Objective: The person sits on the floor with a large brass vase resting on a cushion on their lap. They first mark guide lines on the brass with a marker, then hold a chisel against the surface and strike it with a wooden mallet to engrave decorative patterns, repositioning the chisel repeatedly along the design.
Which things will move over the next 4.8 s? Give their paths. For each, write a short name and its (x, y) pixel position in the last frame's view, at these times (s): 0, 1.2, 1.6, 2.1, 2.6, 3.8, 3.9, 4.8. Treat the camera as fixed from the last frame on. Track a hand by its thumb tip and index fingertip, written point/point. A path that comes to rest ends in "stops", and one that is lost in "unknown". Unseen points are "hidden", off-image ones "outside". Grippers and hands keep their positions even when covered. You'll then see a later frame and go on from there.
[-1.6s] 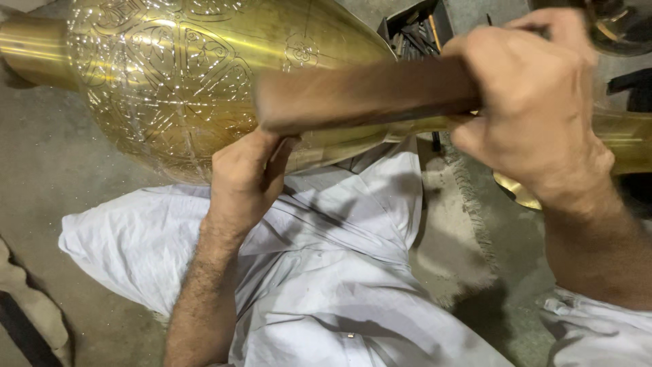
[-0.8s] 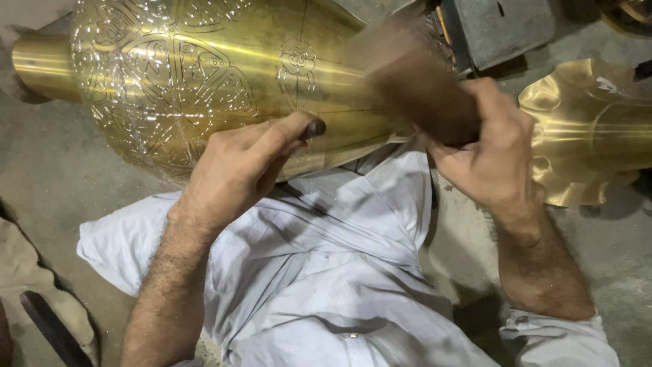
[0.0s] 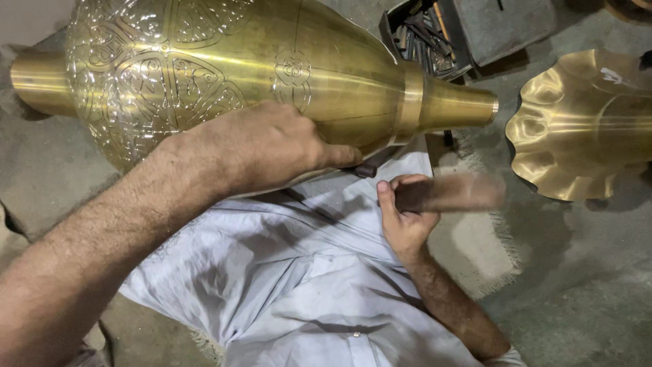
wooden mallet stick: (443, 194) (458, 160) (445, 108) (375, 119) (388, 69) (408, 75) (400, 96) (525, 114)
dark metal chisel: (357, 168) (354, 154) (322, 133) (288, 148) (255, 163) (322, 132) (345, 129) (353, 135)
left hand: (323, 160)/(355, 151) (308, 146)/(346, 139) (291, 156)/(321, 122) (269, 179)/(260, 170) (277, 163)/(246, 158) (309, 153)/(320, 118) (312, 156)/(342, 115) (303, 158)/(350, 119)
right hand: (381, 185)/(390, 186) (396, 171)/(408, 165) (427, 141)/(451, 117) (427, 110)/(417, 74) (424, 61)/(411, 47) (445, 115)/(446, 75) (423, 133)/(435, 103) (442, 139)/(462, 131)

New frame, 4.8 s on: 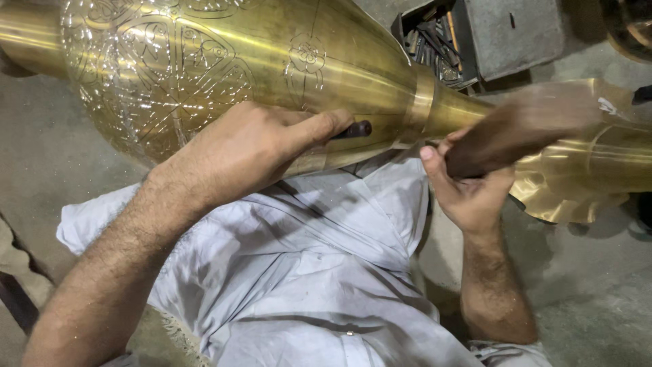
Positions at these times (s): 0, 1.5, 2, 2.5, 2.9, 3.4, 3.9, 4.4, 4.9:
wooden mallet stick: (509, 133) (419, 113) (366, 181) (328, 116) (315, 150) (425, 93) (422, 124) (439, 152) (415, 166)
dark metal chisel: (346, 131) hidden (265, 158) (259, 189) (282, 175) (314, 156) (349, 135) (369, 139) (369, 149)
left hand: (295, 148)/(345, 115) (298, 153)/(298, 121) (292, 162)/(272, 143) (296, 166)/(258, 164) (293, 166)/(258, 150) (301, 164)/(302, 148) (308, 148)/(342, 124) (335, 144)/(373, 132) (334, 133)/(379, 132)
right hand: (431, 147)/(450, 141) (461, 111)/(463, 78) (413, 140)/(397, 91) (374, 67)/(406, 64) (346, 113)/(372, 96) (466, 82)/(462, 57) (441, 137)/(455, 127) (386, 172)/(399, 167) (407, 169)/(419, 166)

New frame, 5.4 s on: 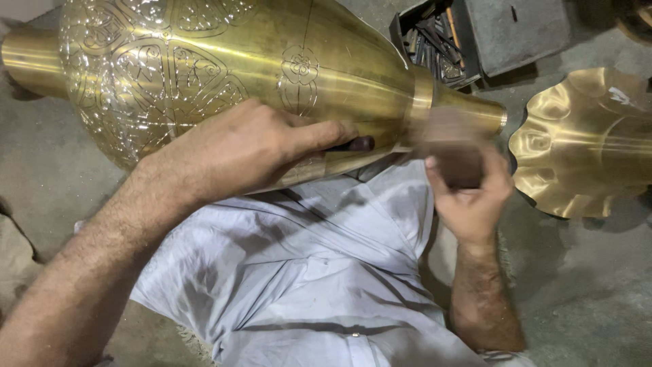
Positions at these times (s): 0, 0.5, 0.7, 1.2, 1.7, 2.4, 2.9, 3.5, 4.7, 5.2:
wooden mallet stick: (451, 150) (400, 151) (403, 138) (427, 88) (438, 93) (450, 116) (483, 99) (430, 94) (396, 61) (410, 24)
dark metal chisel: (348, 145) (303, 93) (325, 99) (330, 105) (342, 114) (342, 123) (339, 123) (312, 119) (276, 98) (276, 110)
left hand: (314, 159)/(352, 134) (300, 128)/(304, 82) (312, 128)/(327, 84) (312, 132)/(332, 94) (315, 136)/(345, 102) (320, 146)/(344, 114) (315, 148)/(336, 116) (291, 146)/(311, 109) (288, 126)/(267, 78) (288, 132)/(267, 104)
right hand: (429, 165)/(451, 152) (397, 184)/(416, 169) (405, 178)/(423, 160) (435, 125)/(455, 107) (419, 132)/(443, 113) (419, 142)/(443, 125) (415, 143)/(440, 120) (418, 119)/(436, 100) (438, 79)/(452, 45) (452, 65)/outside

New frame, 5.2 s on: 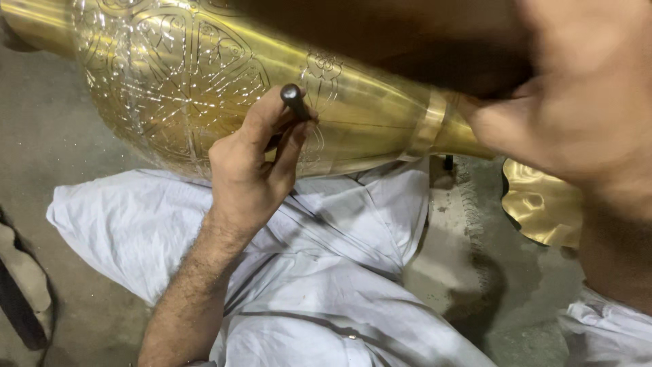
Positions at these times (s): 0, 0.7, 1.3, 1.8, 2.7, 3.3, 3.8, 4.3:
wooden mallet stick: (448, 41) (392, 74) (383, 85) (433, 133) (539, 85) (544, 98) (559, 107) (511, 101)
dark metal chisel: (297, 104) (289, 127) hidden hidden (348, 116) (347, 127) (349, 107) (354, 116)
left hand: (305, 127)/(292, 97) (307, 131)/(299, 104) (302, 148)/(302, 125) (306, 151)/(339, 115) (314, 142)/(347, 106) (314, 145)/(348, 114) (327, 137)/(354, 99) (326, 143)/(355, 104)
right hand: (481, 86)/(471, 11) (435, 100)/(452, 43) (446, 84)/(437, 44) (450, 122)/(455, 87) (448, 132)/(469, 121) (459, 138)/(481, 122) (452, 131)/(484, 103) (440, 149)/(462, 140)

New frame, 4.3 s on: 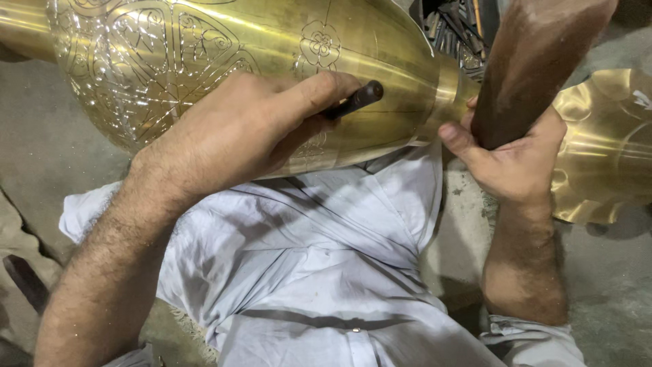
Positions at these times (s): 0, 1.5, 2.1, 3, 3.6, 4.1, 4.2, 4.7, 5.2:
wooden mallet stick: (530, 71) (522, 132) (459, 150) (447, 137) (411, 141) (407, 134) (413, 124) (397, 104) (426, 118)
dark metal chisel: (354, 101) (227, 114) (181, 164) (264, 142) (329, 87) (297, 104) (290, 111) (316, 110) (342, 108)
left hand: (325, 133)/(353, 88) (240, 137)/(238, 103) (202, 180)/(179, 147) (270, 167)/(264, 122) (317, 116)/(337, 70) (297, 134)/(304, 90) (292, 137)/(293, 95) (292, 145)/(286, 127) (320, 132)/(348, 94)
right hand: (450, 130)/(475, 118) (432, 157)/(455, 144) (400, 171)/(412, 160) (398, 164)/(410, 160) (403, 178)/(426, 157) (404, 170)/(427, 142) (413, 158)/(435, 125) (462, 121)/(473, 75) (434, 150)/(460, 124)

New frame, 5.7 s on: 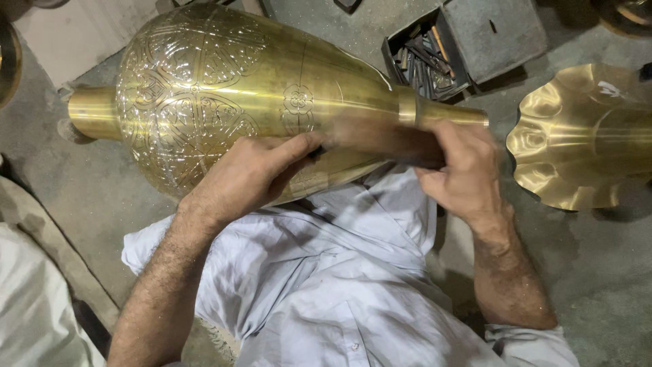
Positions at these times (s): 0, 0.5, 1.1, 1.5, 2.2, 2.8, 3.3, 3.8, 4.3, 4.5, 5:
wooden mallet stick: (392, 141) (392, 140) (395, 127) (426, 79) (427, 99) (427, 130) (493, 144) (451, 132) (402, 112) outside (421, 21)
dark metal chisel: (314, 152) (305, 151) (294, 149) (298, 150) (308, 150) (321, 151) (209, 153) (280, 74) (306, 59) (307, 57) (316, 66)
left hand: (300, 170)/(321, 141) (297, 171)/(307, 150) (295, 165)/(291, 141) (296, 167)/(295, 146) (299, 170)/(304, 148) (302, 174)/(322, 145) (233, 162)/(216, 139) (287, 107)/(279, 70) (303, 89)/(305, 55) (304, 88)/(306, 47) (309, 94)/(314, 61)
right hand: (412, 152)/(429, 125) (416, 151)/(422, 119) (412, 140)/(418, 116) (402, 128)/(406, 104) (388, 133)/(397, 114) (419, 152)/(433, 131) (446, 165)/(459, 157) (427, 168)/(441, 151) (429, 130)/(439, 108) (415, 80)/(426, 65) (401, 82)/(409, 49)

